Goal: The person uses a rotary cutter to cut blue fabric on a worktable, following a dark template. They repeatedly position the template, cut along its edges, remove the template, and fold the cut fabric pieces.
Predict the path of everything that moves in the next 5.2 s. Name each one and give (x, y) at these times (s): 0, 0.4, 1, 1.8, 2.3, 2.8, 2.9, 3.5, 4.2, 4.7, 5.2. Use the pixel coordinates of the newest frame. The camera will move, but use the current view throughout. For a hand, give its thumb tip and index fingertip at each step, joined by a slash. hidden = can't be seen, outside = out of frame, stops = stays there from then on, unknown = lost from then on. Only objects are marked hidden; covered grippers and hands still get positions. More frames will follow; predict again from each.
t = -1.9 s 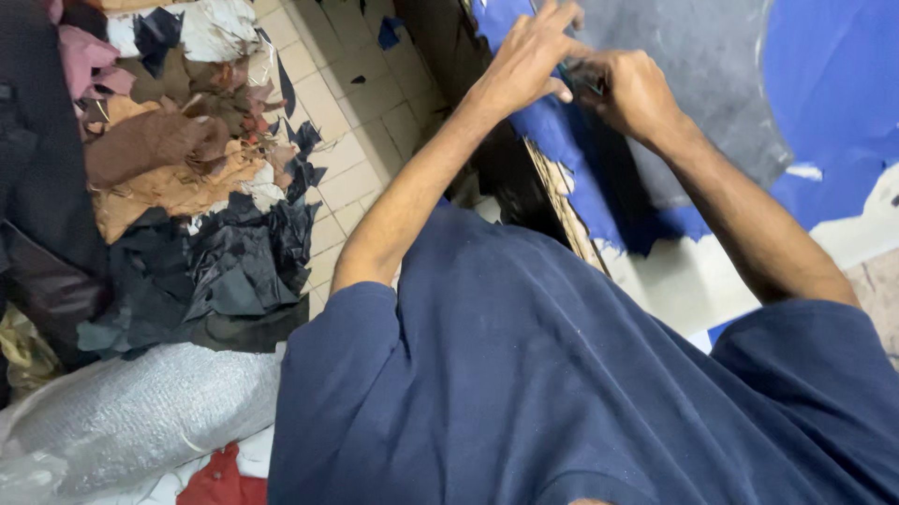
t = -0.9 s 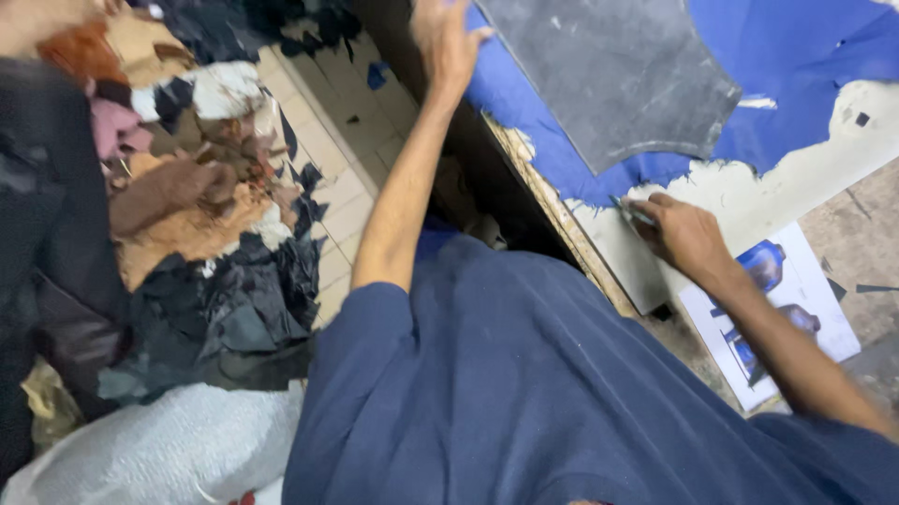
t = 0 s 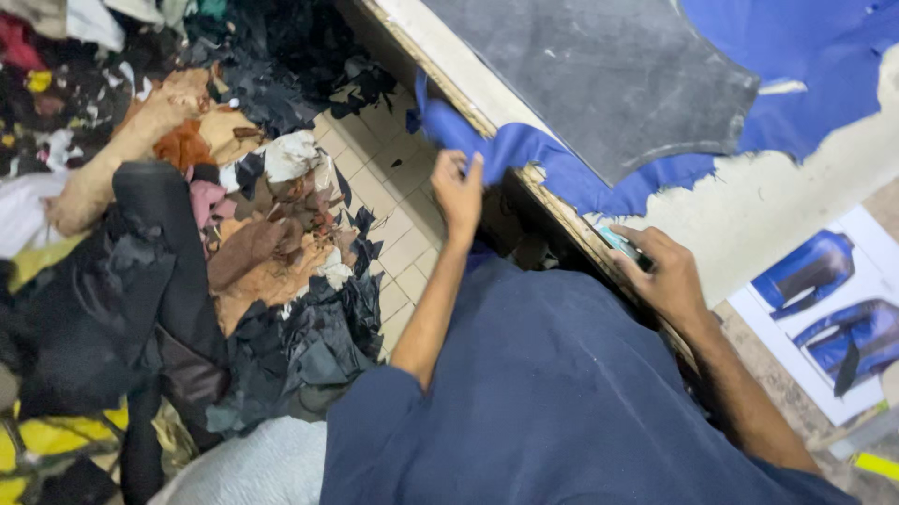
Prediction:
teal cutter knife: (622, 245) (673, 272) (698, 290) (664, 215) (620, 218) (615, 233) (612, 233) (594, 247) (751, 153) (736, 150) (716, 260)
long ragged blue offcut: (499, 144) (663, 251) (799, 270) stops
left hand: (483, 149)/(472, 154) (627, 254)/(644, 235) (636, 163)/(676, 161) (617, 193)/(694, 201) (611, 200)/(690, 208) (618, 197)/(676, 227) (618, 195)/(667, 224) (632, 177)/(713, 204) (628, 173)/(704, 171) (625, 172)/(704, 167) (636, 179)/(714, 166)
right hand: (612, 255)/(614, 223) (661, 275)/(661, 260) (689, 297)/(713, 280) (677, 206)/(709, 208) (625, 211)/(658, 214) (601, 227)/(630, 222) (601, 228)/(628, 222) (583, 255)/(607, 235) (746, 145)/(772, 123) (732, 155)/(750, 137) (699, 261)/(721, 248)

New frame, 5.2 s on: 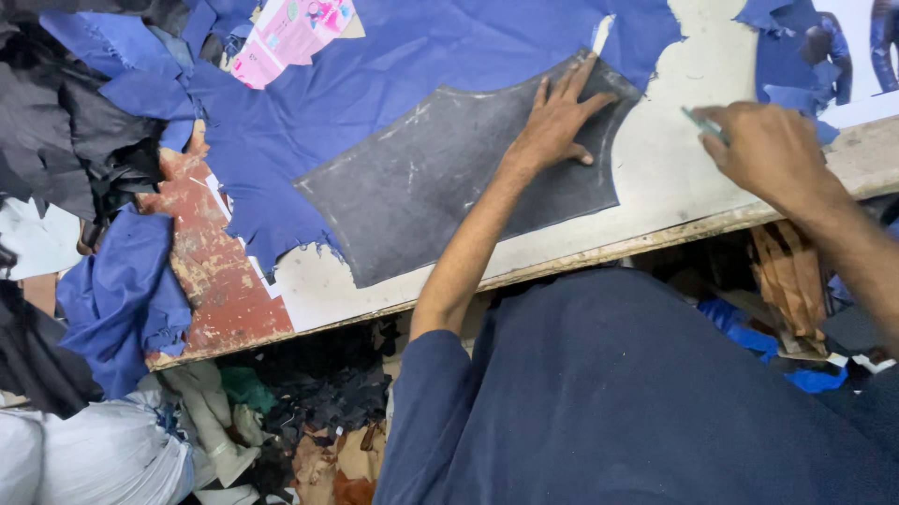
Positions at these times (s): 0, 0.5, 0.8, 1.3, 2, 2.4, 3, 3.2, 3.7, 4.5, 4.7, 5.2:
teal cutter knife: (709, 126) (483, 91) (489, 92) (551, 83) (642, 19) (519, 109) (331, 156) (328, 158) (371, 137) (488, 54) (496, 63) (354, 219)
left hand: (586, 162)/(612, 96) (495, 145)/(459, 99) (499, 149)/(463, 99) (490, 152)/(452, 97) (490, 144)/(451, 90) (390, 184)/(362, 159) (384, 202)/(347, 180) (385, 203)/(346, 181) (376, 209)/(338, 185) (373, 206)/(335, 182) (372, 202)/(342, 177) (347, 157)/(349, 148)
right hand: (702, 142)/(698, 117) (475, 87)/(468, 75) (480, 91)/(470, 80) (541, 106)/(514, 88) (642, 34)/(599, 26) (546, 103)/(531, 96) (344, 162)/(326, 158) (339, 168)/(322, 163) (370, 152)/(357, 147) (487, 65)/(468, 66) (489, 68)/(479, 64) (379, 223)/(370, 200)

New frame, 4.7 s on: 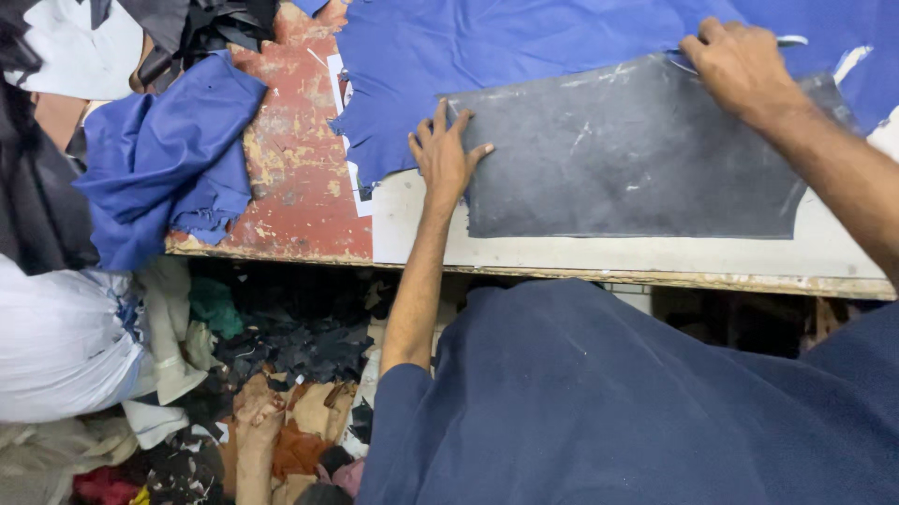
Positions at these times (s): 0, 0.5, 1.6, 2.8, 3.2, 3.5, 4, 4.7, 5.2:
teal cutter knife: (733, 48) (503, 160) (501, 184) (760, 273) outside stops
dark gray pattern template: (639, 151) (639, 151) (639, 151) (639, 151) (645, 156) (685, 155) (789, 130) (895, 187) (872, 69)
wide blue cut panel: hidden hidden hidden hidden (623, 182) (633, 183) (712, 212) (765, 162) (741, 149)
left hand: (489, 151)/(469, 113) (482, 94)/(491, 85) (505, 110)/(523, 95) (489, 125)/(467, 96) (492, 124)/(479, 115) (498, 126)/(483, 92) (591, 147)/(604, 89) (650, 173)/(613, 141) (636, 142)/(636, 114)
right hand: (699, 54)/(689, 45) (503, 174)/(504, 147) (497, 191)/(496, 165) (756, 265)/(771, 248) (794, 206)/(811, 176) (727, 219)/(749, 177) (749, 210)/(763, 171) (888, 242)/(889, 225) (870, 218)/(887, 196)

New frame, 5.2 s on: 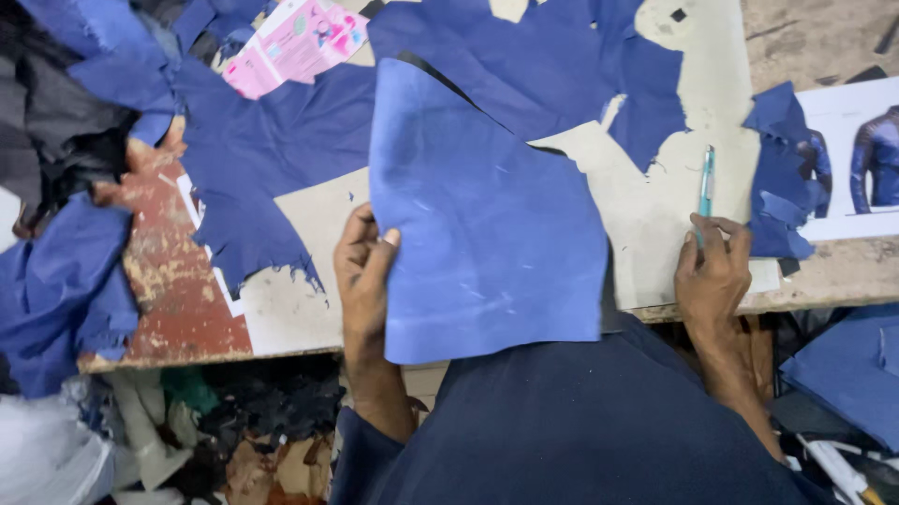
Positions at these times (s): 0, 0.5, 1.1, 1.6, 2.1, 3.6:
dark gray pattern template: (548, 157) (537, 235) (700, 304) (837, 493) outside hidden
wide blue cut panel: (485, 231) (507, 237) (711, 317) (878, 500) (897, 358) (897, 358)
long ragged blue offcut: (781, 175) (781, 175) (781, 175) (781, 175) (787, 195) hidden
left hand: (402, 236)/(403, 208) (479, 262)/(440, 210) (639, 406)/(684, 355) (709, 275)/(749, 247) (697, 227)/(735, 213) (334, 274)/(316, 258)
right hand: (686, 238)/(691, 217) (617, 279)/(617, 259) (623, 365)/(678, 354) (874, 504)/outside (804, 355)/(833, 344) unknown

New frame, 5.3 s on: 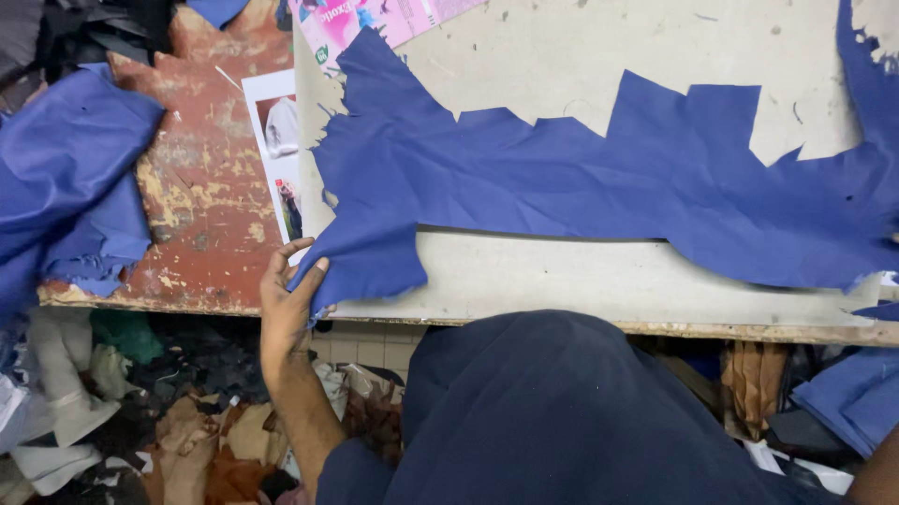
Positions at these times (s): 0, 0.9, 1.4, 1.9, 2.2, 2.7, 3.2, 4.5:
large irregular blue fabric sheet: (590, 182) (579, 194) (582, 198) (570, 200) (572, 201) (570, 202) (588, 200) (588, 200)
left hand: (323, 262)/(311, 244) (359, 203)/(320, 209) (345, 199)/(335, 209) (343, 205)/(334, 216) (344, 208)/(334, 217) (331, 201)/(324, 210) (323, 219)/(299, 208) (745, 229)/(701, 172)

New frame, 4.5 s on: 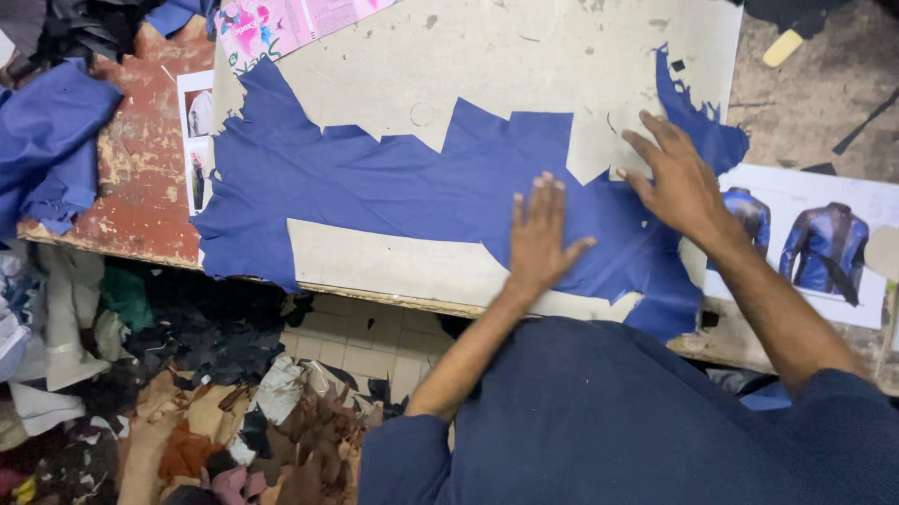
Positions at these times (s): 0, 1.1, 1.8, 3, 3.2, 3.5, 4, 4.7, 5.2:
long light blue fabric panel: hidden (527, 154) (530, 117) (415, 185) (415, 186) (409, 181) (402, 187) stops
left hand: (595, 237)/(555, 181) (593, 206)/(610, 186) (364, 132)/(350, 106) (250, 182)/(239, 185) (242, 175)/(231, 176) (221, 156)/(218, 155) (181, 195)/(182, 188) (221, 210)/(208, 194) (208, 208)/(203, 205)
right hand: (624, 176)/(628, 135) (619, 221)/(594, 214) (579, 234)/(588, 158) (486, 277)/(505, 238) (487, 276)/(506, 238) (491, 274)/(508, 237) (499, 269)/(511, 236) (460, 242)/(455, 231) (423, 233)/(408, 213)

